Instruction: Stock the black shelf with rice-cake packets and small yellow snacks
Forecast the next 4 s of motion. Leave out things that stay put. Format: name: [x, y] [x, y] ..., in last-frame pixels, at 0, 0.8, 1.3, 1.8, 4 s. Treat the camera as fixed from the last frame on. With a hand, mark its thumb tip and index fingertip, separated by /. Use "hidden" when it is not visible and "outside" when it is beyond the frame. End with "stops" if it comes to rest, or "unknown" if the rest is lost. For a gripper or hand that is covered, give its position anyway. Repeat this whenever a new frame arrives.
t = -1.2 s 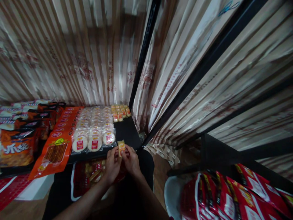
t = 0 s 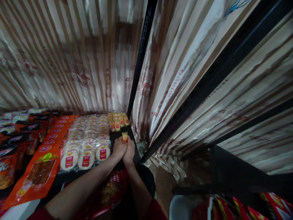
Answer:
small yellow snack packet: [125, 137] [126, 127] [123, 125] stops
left hand: [124, 143]/[125, 139] [127, 132]/[129, 130] [122, 131]/[124, 129] [122, 132]/[125, 130] [120, 186]/[125, 184]
right hand: [126, 144]/[127, 136] [126, 133]/[128, 127] [124, 129]/[125, 123] [123, 129]/[124, 122] [119, 176]/[115, 174]

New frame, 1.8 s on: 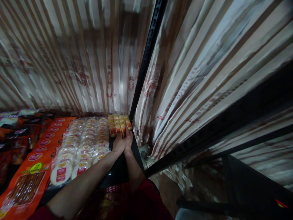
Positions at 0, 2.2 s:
left hand: [123, 138]/[126, 136] [120, 210]/[125, 205]
right hand: [124, 134]/[125, 126] [119, 193]/[114, 191]

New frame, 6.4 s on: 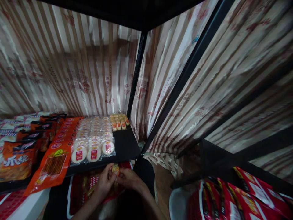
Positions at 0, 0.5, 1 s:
small yellow snack packet: [116, 169] [121, 160] [125, 148]
left hand: [115, 172]/[115, 166] [121, 160]/[119, 157] [122, 152]/[123, 149]
right hand: [116, 179]/[118, 181] [121, 166]/[122, 166] [124, 153]/[124, 151]

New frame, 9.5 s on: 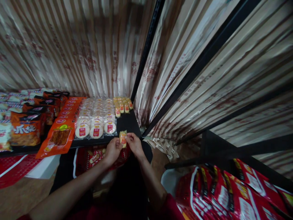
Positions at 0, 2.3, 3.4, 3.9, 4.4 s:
small yellow snack packet: [123, 139] [124, 109] hidden [123, 110] [123, 110]
left hand: [122, 144]/[123, 142] [128, 113]/[129, 113] unknown
right hand: [126, 136]/[126, 136] [124, 115]/[125, 112] unknown

